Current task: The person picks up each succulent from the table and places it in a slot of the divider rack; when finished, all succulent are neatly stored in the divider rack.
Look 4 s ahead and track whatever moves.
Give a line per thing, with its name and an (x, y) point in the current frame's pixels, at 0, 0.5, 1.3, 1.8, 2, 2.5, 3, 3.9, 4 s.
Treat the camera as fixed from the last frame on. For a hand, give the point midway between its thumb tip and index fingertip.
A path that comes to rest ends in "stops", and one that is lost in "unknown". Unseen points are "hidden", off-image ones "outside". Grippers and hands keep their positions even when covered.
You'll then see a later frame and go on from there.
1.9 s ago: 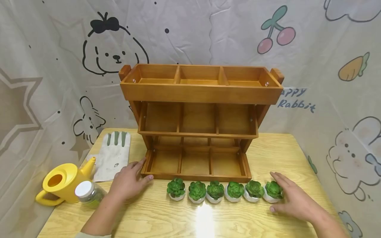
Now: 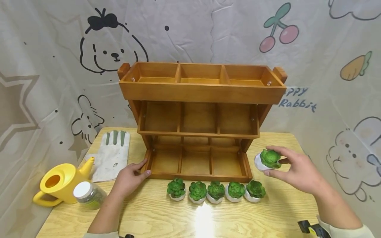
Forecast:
green succulent in white pot: (268, 161) (258, 149) (244, 132) (236, 123) (233, 121) (230, 123) stops
right hand: (262, 159) (254, 148) (241, 131) (233, 122) (231, 121) (227, 121) (228, 122) (230, 124) (230, 124)

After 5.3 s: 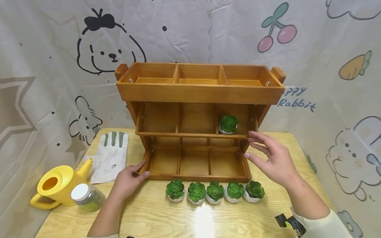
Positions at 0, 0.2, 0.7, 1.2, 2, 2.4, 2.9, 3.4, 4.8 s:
dark green succulent in white pot: (254, 192) (254, 192) (254, 192) (254, 192) (254, 192) (254, 191) (254, 191) (255, 188) (250, 173)
right hand: (246, 144) (248, 148) (246, 158) (248, 169) (247, 183) (248, 186) (250, 186) (251, 183) (246, 170)

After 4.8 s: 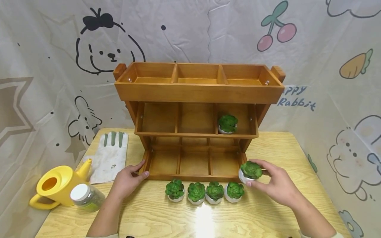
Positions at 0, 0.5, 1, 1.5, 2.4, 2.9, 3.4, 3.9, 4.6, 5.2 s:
dark green succulent in white pot: (250, 173) (243, 169) (235, 166) (226, 158) (205, 146) (196, 134) (190, 125) stops
right hand: (245, 170) (241, 166) (232, 163) (223, 157) (203, 145) (194, 134) (189, 125) (186, 120) (186, 122) (190, 125)

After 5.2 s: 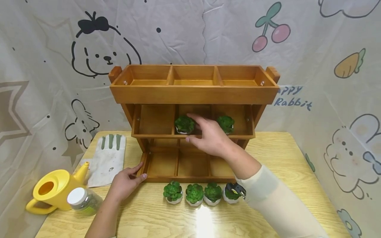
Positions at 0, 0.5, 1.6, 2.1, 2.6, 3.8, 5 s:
right hand: (186, 126) (192, 129) (203, 142) (209, 151) (215, 160) (228, 183) (229, 190)

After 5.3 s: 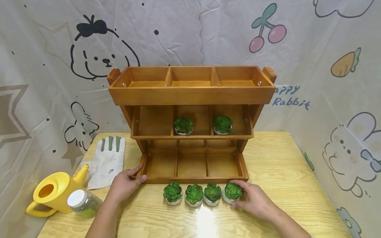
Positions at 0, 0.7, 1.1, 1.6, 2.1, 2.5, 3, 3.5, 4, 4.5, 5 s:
green succulent in white pot: (232, 192) (231, 190) (231, 187) (229, 183) (224, 179) (219, 176) (212, 173) (205, 169) (196, 166) (185, 162) (173, 159)
right hand: (228, 191) (227, 188) (228, 186) (226, 182) (222, 178) (218, 176) (211, 172) (204, 169) (195, 166) (185, 162) (174, 158)

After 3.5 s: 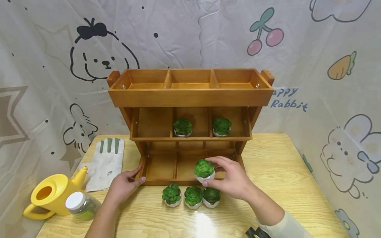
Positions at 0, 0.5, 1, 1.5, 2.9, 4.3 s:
green succulent in white pot: (204, 171) (195, 168) (184, 164) (172, 160) (144, 141) (141, 126)
right hand: (203, 171) (194, 167) (184, 163) (173, 160) (146, 140) (143, 127)

